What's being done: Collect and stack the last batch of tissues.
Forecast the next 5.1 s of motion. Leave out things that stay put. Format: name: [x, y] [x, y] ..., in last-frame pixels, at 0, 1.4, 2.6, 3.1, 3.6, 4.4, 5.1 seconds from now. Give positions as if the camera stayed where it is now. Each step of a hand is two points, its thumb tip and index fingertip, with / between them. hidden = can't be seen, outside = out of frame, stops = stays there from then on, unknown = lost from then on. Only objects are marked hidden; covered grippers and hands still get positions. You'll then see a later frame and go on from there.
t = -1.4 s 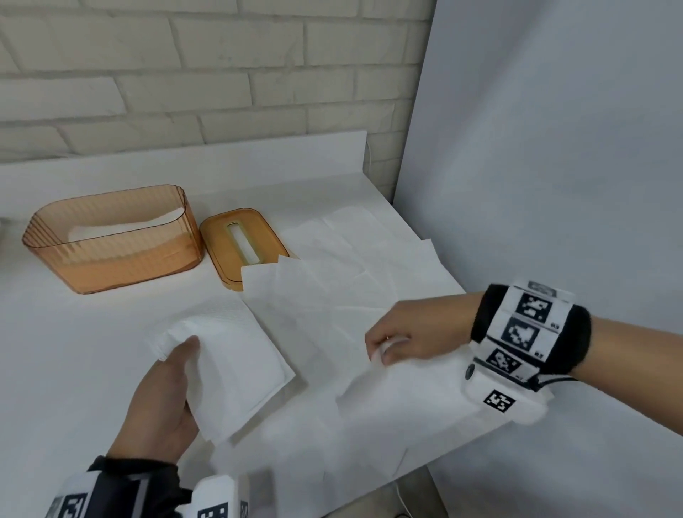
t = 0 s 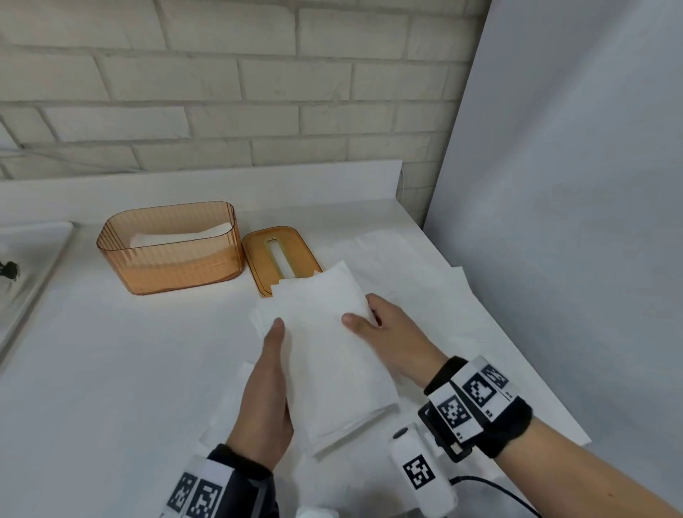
stack of white tissues: [329, 355] [240, 368] [353, 300] [362, 292] [353, 326] [150, 393] [226, 355]
left hand: [282, 319]/[317, 318] [219, 350]/[226, 340] [315, 278]/[343, 272] [329, 287]/[344, 277] [348, 297]/[356, 286] [128, 378]/[139, 371] [208, 330]/[220, 325]
right hand: [343, 310]/[351, 317] [461, 277]/[469, 260] [391, 285]/[394, 281] [390, 251]/[381, 237] [365, 287]/[374, 270] [274, 381]/[285, 370] [411, 296]/[421, 310]

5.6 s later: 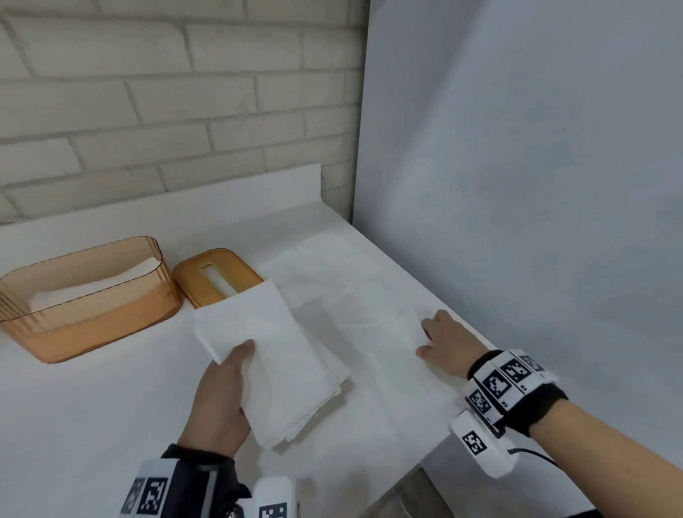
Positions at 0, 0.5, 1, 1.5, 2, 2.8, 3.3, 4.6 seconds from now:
stack of white tissues: [273, 361] [292, 351] [293, 351] [318, 346] [331, 306] [307, 305] [312, 343] [260, 327]
left hand: [255, 338]/[262, 327] [278, 328]/[282, 317] [280, 329]/[284, 318] [310, 319]/[318, 312] [326, 306]/[326, 291] [265, 304]/[281, 288] [283, 307]/[307, 306] [240, 305]/[251, 293]
right hand: [417, 344]/[430, 342] [408, 336]/[424, 332] [411, 327]/[416, 319] [394, 263]/[378, 248] [366, 286]/[362, 269] [382, 259]/[376, 256] [320, 262]/[328, 264] [291, 300]/[293, 297]

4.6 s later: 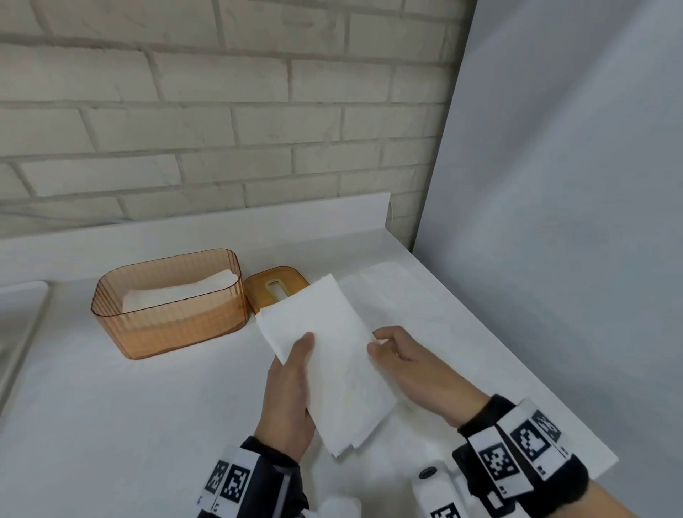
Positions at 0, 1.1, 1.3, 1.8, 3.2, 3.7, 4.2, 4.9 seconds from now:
stack of white tissues: [331, 361] [261, 367] [256, 367] [237, 364] [238, 368] [230, 337] [248, 372] [262, 375]
left hand: [314, 335]/[323, 322] [208, 347]/[244, 336] [201, 348]/[239, 333] [185, 347]/[227, 330] [174, 342]/[225, 319] [222, 319]/[234, 310] [196, 359]/[211, 345] [229, 392]/[227, 373]
right hand: [368, 339]/[366, 334] [311, 330]/[308, 335] [296, 330]/[296, 325] [276, 316]/[278, 319] [281, 325]/[281, 332] [250, 347]/[262, 304] [288, 340]/[274, 337] [302, 362]/[294, 332]

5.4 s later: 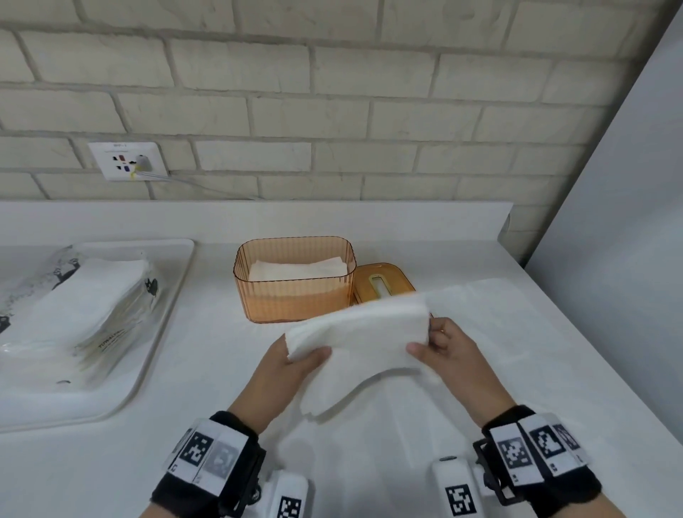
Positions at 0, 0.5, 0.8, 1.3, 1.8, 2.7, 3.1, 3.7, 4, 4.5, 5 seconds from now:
stack of white tissues: [359, 344] [385, 368] [387, 362] [388, 363] [383, 369] [379, 361] [366, 361] [386, 375] [388, 374] [372, 366] [372, 354]
left hand: [328, 346]/[334, 327] [340, 349]/[349, 361] [346, 320]/[348, 328] [351, 317]/[368, 330] [368, 336]/[372, 351] [351, 335]/[357, 350] [355, 332]/[360, 343] [367, 334]/[357, 335] [369, 337]/[360, 335] [354, 340]/[358, 345] [338, 329]/[338, 315]
right hand: [407, 344]/[413, 325] [404, 345]/[390, 332] [402, 340]/[386, 328] [396, 337]/[392, 319] [377, 327]/[379, 329] [382, 326]/[386, 327] [358, 346]/[364, 346] [378, 336]/[374, 352] [382, 335]/[376, 349] [378, 331]/[381, 347] [399, 317]/[411, 287]

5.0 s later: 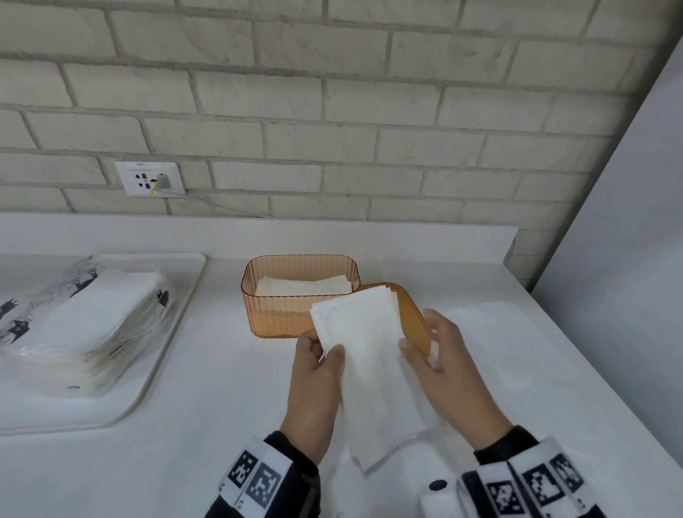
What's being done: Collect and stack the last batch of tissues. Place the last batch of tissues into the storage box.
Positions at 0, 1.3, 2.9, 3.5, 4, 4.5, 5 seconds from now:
stack of white tissues: [371, 372] [350, 350] [315, 246] hidden hidden [298, 287] [298, 287]
left hand: [339, 346]/[339, 332] [332, 356]/[330, 342] [294, 423]/[289, 378] unknown
right hand: [399, 336]/[412, 307] [394, 343]/[382, 322] [343, 257]/[337, 257] unknown

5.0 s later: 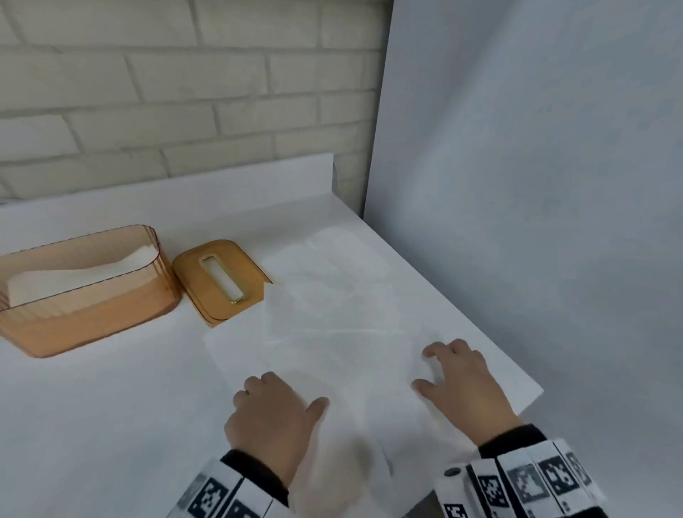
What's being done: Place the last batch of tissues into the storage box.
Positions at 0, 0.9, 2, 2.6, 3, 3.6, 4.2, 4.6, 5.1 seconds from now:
thin bunch of white tissues: [336, 427] [301, 378] [251, 297] [260, 307] [270, 304] [290, 275] [205, 307] [194, 335] [236, 321]
left hand: [328, 390]/[275, 384] [261, 352]/[261, 352] [227, 281]/[234, 283] [232, 285]/[240, 288] [247, 286]/[255, 281] [233, 253]/[268, 243] [177, 294]/[180, 279] [165, 325]/[164, 306] [206, 309]/[201, 290]
right hand: [411, 375]/[418, 350] [351, 283]/[361, 275] [354, 238]/[363, 243] [364, 251]/[380, 240] [363, 250]/[370, 248] [299, 261]/[293, 248] [337, 288]/[340, 268] [336, 275]/[341, 275] [323, 220]/[314, 222]

